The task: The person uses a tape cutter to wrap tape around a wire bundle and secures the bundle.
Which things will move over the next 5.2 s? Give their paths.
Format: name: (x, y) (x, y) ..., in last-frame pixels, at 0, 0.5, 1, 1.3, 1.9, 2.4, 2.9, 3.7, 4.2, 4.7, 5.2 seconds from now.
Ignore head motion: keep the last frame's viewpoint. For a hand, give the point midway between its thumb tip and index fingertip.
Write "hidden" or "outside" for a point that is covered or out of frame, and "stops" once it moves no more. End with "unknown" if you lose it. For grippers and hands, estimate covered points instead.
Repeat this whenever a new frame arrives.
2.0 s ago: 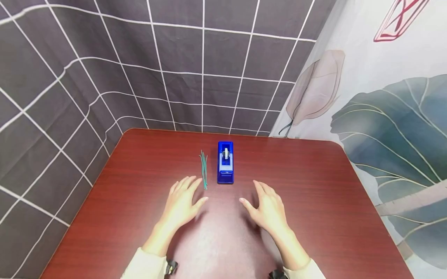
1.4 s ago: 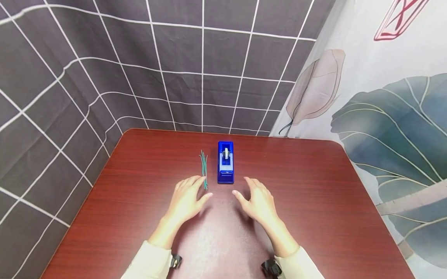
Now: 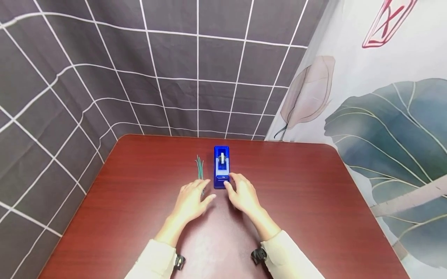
left hand: (214, 188) (215, 187) (218, 183) (219, 181) (221, 180) stops
right hand: (230, 179) (230, 176) (230, 176) (229, 176) (228, 175) (225, 175) (224, 172) (225, 175) (225, 176) (224, 177) (224, 181)

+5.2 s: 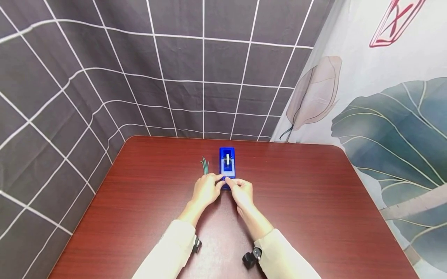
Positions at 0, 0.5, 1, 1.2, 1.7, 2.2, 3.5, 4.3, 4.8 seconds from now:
right hand: (229, 182) (229, 183) (229, 186) (230, 186) (229, 188) (230, 190) (231, 192) stops

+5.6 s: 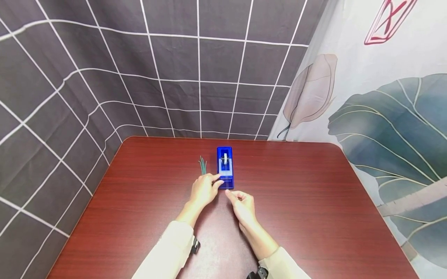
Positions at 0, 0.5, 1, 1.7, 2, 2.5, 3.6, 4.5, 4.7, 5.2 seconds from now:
right hand: (229, 195) (230, 195) (228, 198) (228, 199) (228, 200) (229, 201) (230, 202) (230, 205) (230, 205) (229, 208)

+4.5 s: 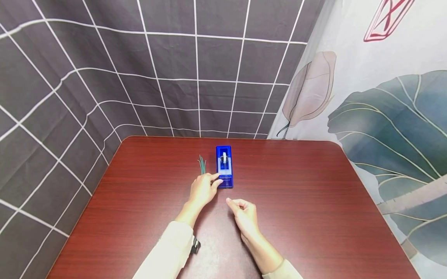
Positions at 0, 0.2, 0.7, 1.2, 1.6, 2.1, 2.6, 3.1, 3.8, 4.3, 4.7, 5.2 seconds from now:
clear tape strip: (226, 182) (226, 182) (226, 184) (226, 185) (225, 185) (226, 186) (226, 187) (226, 188) (226, 189) stops
right hand: (230, 204) (230, 204) (228, 207) (228, 208) (227, 209) (228, 210) (228, 213) (228, 215) (229, 218) stops

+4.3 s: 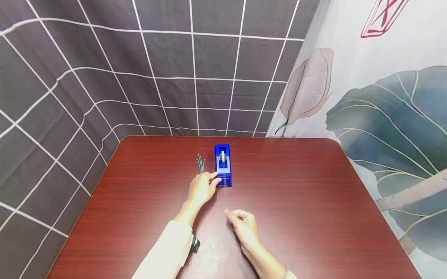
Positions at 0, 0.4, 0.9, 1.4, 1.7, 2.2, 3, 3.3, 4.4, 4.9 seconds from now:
green wire bundle: (202, 171) (202, 171) (202, 171) (202, 171) (202, 173) (202, 174) (201, 174) (200, 175) (190, 180) (187, 182)
left hand: (222, 176) (222, 176) (222, 176) (209, 170) (205, 176) (200, 182) (196, 183) (198, 184) (187, 186) (183, 188)

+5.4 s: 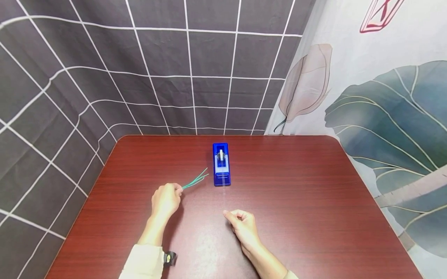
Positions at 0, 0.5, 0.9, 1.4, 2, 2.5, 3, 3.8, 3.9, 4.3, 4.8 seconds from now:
green wire bundle: (188, 185) (188, 188) (190, 190) (191, 194) (193, 195) (194, 196) (198, 197) (201, 198) stops
left hand: (183, 191) (183, 193) (185, 195) (186, 198) (188, 200) (189, 201) (192, 202) (196, 202) stops

